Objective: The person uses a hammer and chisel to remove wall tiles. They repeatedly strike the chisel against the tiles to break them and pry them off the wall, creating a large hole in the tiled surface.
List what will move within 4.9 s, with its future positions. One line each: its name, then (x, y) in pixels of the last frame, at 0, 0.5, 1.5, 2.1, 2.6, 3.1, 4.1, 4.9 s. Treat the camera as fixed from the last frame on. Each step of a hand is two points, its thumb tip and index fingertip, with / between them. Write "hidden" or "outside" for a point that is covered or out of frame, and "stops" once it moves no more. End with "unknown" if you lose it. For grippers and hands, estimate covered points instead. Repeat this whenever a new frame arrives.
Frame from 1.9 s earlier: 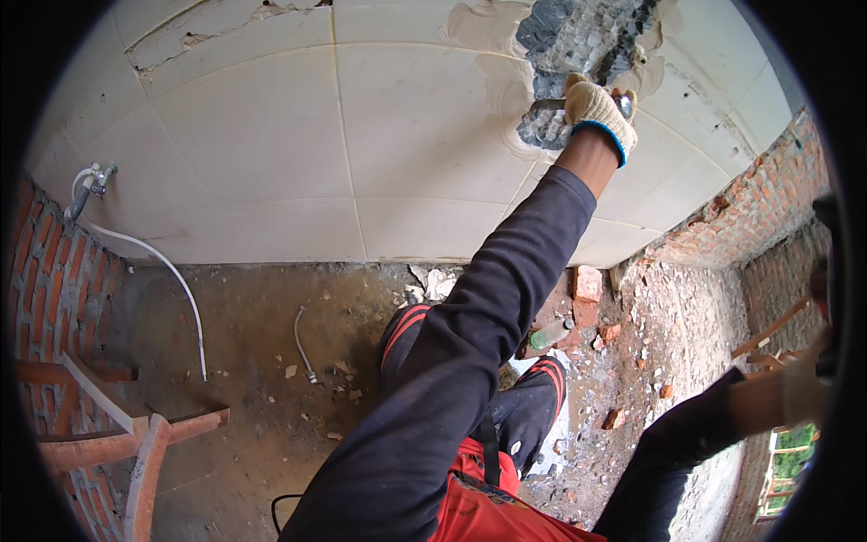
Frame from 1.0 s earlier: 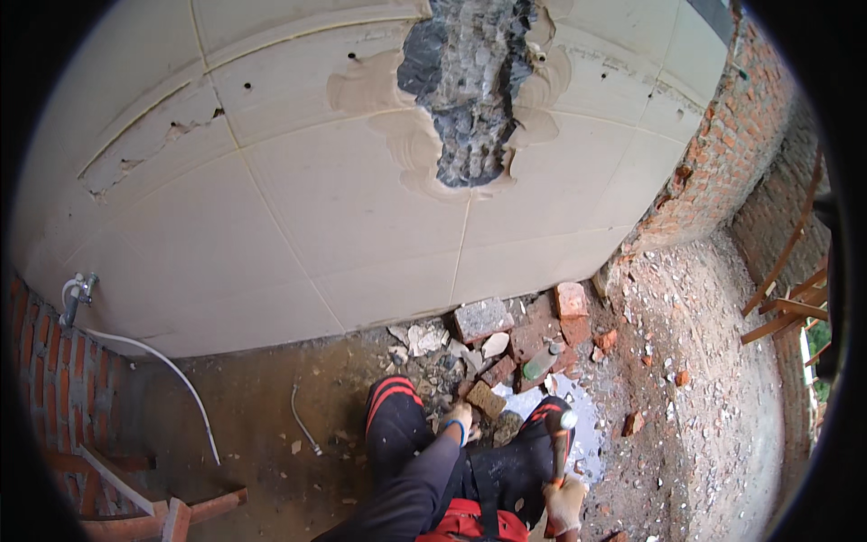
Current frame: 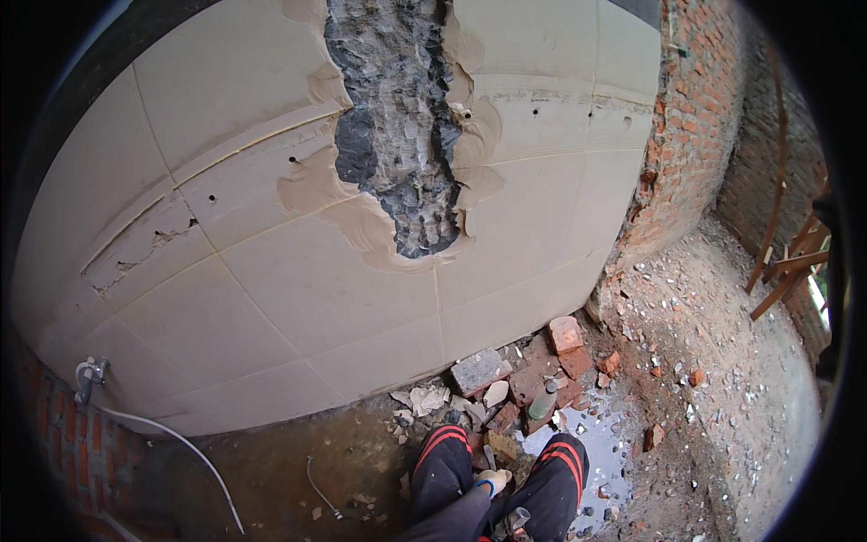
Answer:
steel chisel: hidden hidden hidden (424, 456) hidden hidden (402, 460) (422, 375)
club hammer with orange and black handle: (519, 527) outside outside outside outside outside outside outside
left hand: (501, 469)/(497, 477) (479, 413)/(482, 415) (433, 457)/(421, 450) (448, 477)/(434, 461) (440, 465)/(425, 443) (435, 461)/(413, 445) (410, 456)/(418, 463) (422, 378)/(429, 382)
right hand: outside (539, 530)/(548, 518) (440, 493)/(443, 485) (427, 466)/(423, 462) (451, 480)/(449, 476) (426, 512)/(402, 511) (519, 497)/(525, 494) outside

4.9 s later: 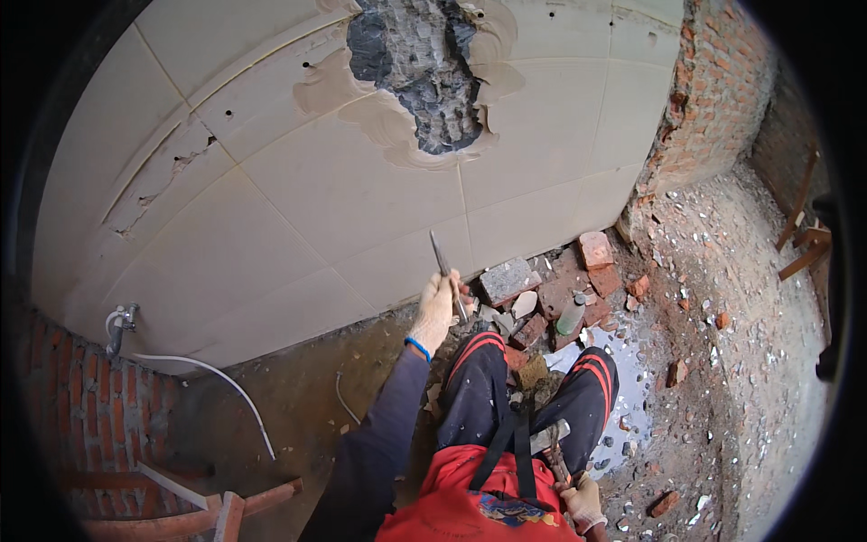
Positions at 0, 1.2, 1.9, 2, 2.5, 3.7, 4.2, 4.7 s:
steel chisel: (448, 278) (463, 174) (478, 134) (479, 132) (477, 136) (483, 131) (479, 125) (460, 135)
club hammer with orange and black handle: (561, 467) (681, 396) (538, 228) (672, 212) (487, 210) hidden (681, 146) (495, 170)
left hand: (448, 281)/(456, 285) (451, 148)/(455, 158) (456, 121)/(463, 123) (460, 123)/(463, 123) (459, 123)/(457, 123) (455, 118)/(461, 116) stops
right hand: (561, 490)/(568, 482) (645, 378)/(679, 356) (569, 269)/(575, 255) (625, 256)/(637, 242) (547, 269)/(548, 264) unknown

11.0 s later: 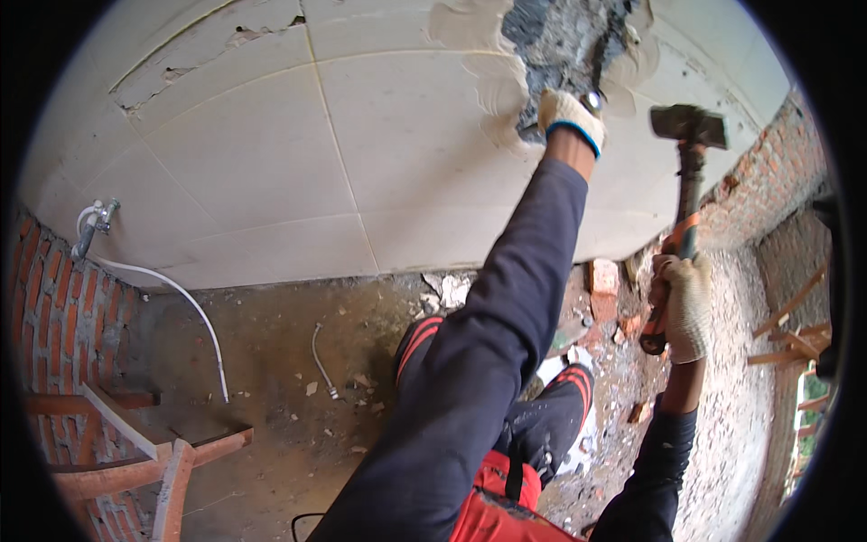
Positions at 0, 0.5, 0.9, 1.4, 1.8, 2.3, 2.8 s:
steel chisel: (580, 106) (583, 114) (581, 111) (580, 121) (508, 189) (443, 320) (440, 330)
club hammer with orange and black handle: (684, 210) (689, 211) (694, 211) (766, 323) (590, 404) (570, 438) (571, 438)
left hand: (573, 95)/(567, 89) (546, 95)/(562, 95) (550, 93)/(563, 88) (555, 100)/(564, 101) (515, 193)/(516, 215) (452, 323)/(457, 335) (438, 312)/(444, 323)

